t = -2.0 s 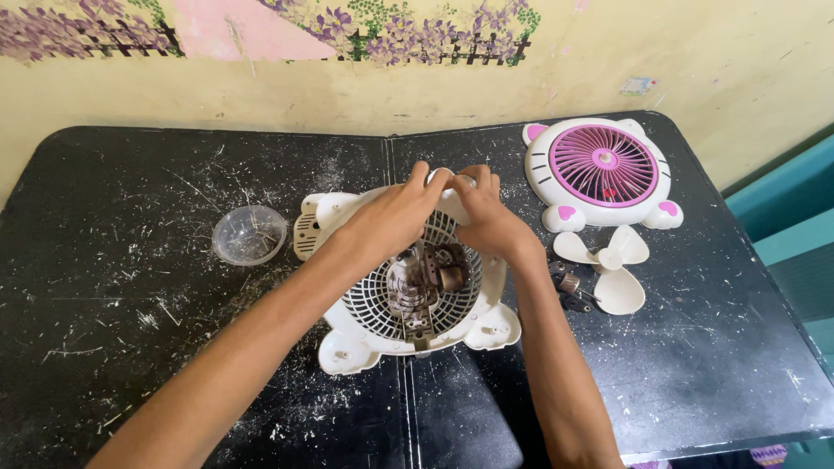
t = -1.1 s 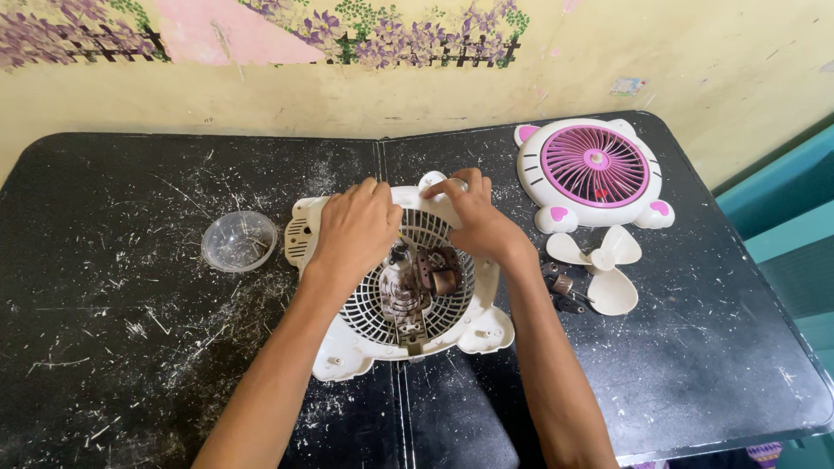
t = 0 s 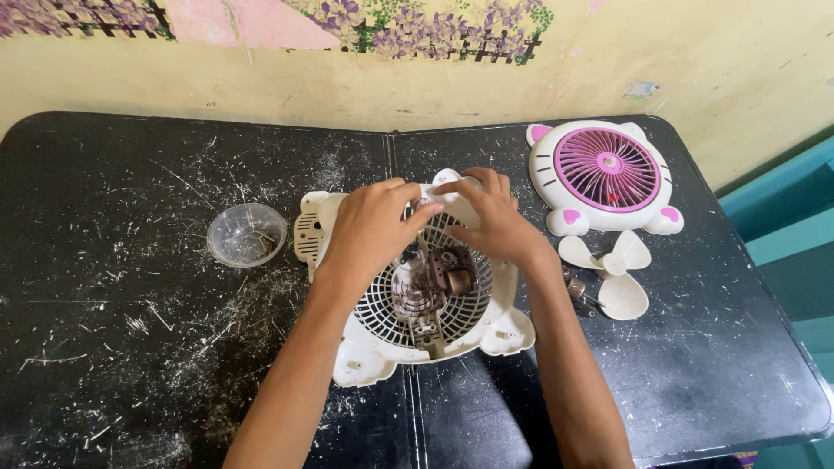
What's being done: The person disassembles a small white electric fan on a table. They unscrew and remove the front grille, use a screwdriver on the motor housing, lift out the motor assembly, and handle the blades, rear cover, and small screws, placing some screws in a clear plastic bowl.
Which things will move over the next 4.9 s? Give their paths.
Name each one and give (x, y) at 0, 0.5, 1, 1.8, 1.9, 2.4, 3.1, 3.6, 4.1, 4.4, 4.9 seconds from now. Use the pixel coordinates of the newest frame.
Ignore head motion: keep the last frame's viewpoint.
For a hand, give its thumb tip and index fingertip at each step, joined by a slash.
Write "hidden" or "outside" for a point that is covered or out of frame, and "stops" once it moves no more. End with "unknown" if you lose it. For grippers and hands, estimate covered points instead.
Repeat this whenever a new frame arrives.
white fan rear housing with motor: (424, 285) (420, 278) (420, 277) (420, 275) (420, 275) (420, 275) (419, 275) (418, 274) (418, 274) (418, 274) (419, 267)
small clear oil syringe: (412, 215) (417, 200) (422, 203) (422, 204) (424, 207) (425, 210) (422, 210) (422, 211) (414, 204) (410, 199) (394, 175)
left hand: (439, 210)/(420, 203) (433, 212)/(418, 191) (429, 211)/(433, 196) (429, 215)/(421, 199) (438, 220)/(415, 204) (433, 221)/(423, 201) (433, 216)/(430, 200) (425, 216)/(421, 202) (420, 203)/(406, 193) (414, 197)/(400, 185) (383, 165)/(368, 154)
right hand: (449, 236)/(436, 190) (431, 221)/(438, 189) (425, 215)/(440, 182) (428, 220)/(438, 179) (429, 229)/(431, 182) (430, 224)/(430, 179) (430, 232)/(425, 176) (424, 232)/(420, 181) (428, 229)/(420, 199) (434, 229)/(419, 200) (428, 208)/(421, 197)

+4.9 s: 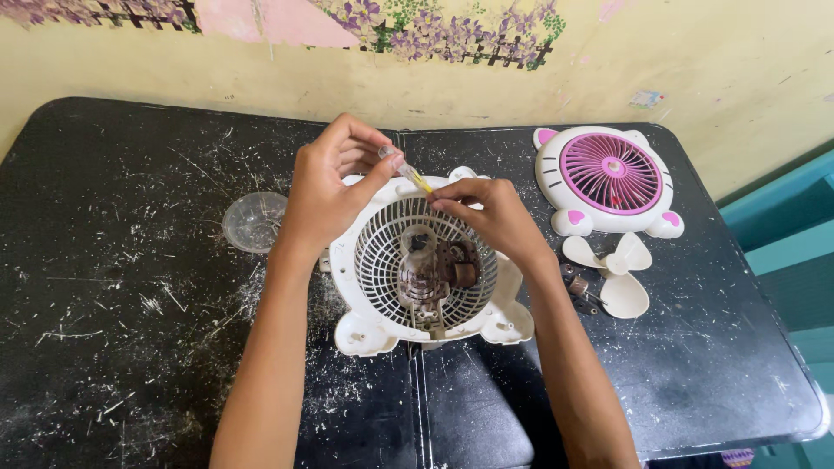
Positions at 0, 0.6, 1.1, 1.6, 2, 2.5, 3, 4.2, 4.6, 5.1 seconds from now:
white fan rear housing with motor: (425, 263) (441, 251) (441, 251) (434, 251) (431, 257) (428, 260) stops
small clear oil syringe: (407, 171) (234, 180) (282, 180) (415, 206) (403, 209) (401, 213) (401, 215) (413, 224) (406, 216) (409, 217)
left hand: (397, 159)/(383, 148) (214, 167)/(193, 162) (271, 169)/(264, 150) (419, 196)/(421, 181) (403, 197)/(405, 181) (402, 204)/(406, 189) (401, 204)/(405, 190) (426, 229)/(433, 213) (428, 221)/(405, 207) (429, 221)/(405, 209)
right hand: (438, 205)/(431, 194) (295, 207)/(285, 185) (357, 194)/(337, 168) (434, 233)/(424, 214) (442, 238)/(431, 205) (466, 250)/(445, 183) (480, 248)/(445, 185) (480, 244)/(441, 185) (477, 242)/(441, 184) (466, 242)/(442, 184)

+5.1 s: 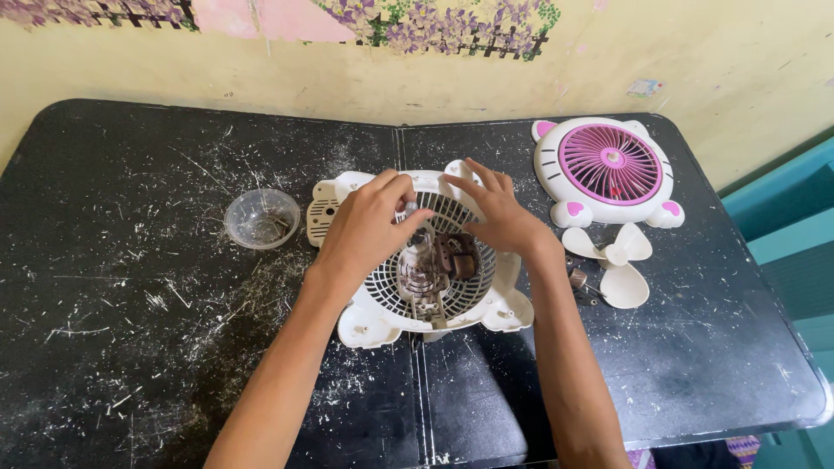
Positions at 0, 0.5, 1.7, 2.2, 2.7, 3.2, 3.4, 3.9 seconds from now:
left hand: (429, 215)/(405, 203) (427, 220)/(397, 207) (416, 225)/(423, 194) (418, 220)/(422, 187) (418, 224)/(423, 189) (419, 226)/(421, 202) (416, 225)/(425, 193) (420, 233)/(420, 198)
right hand: (467, 235)/(441, 178) (461, 227)/(442, 178) (427, 217)/(425, 204) (424, 215)/(417, 198) (422, 217)/(424, 205) (430, 214)/(426, 200) (430, 220)/(417, 203) (423, 223)/(416, 203)

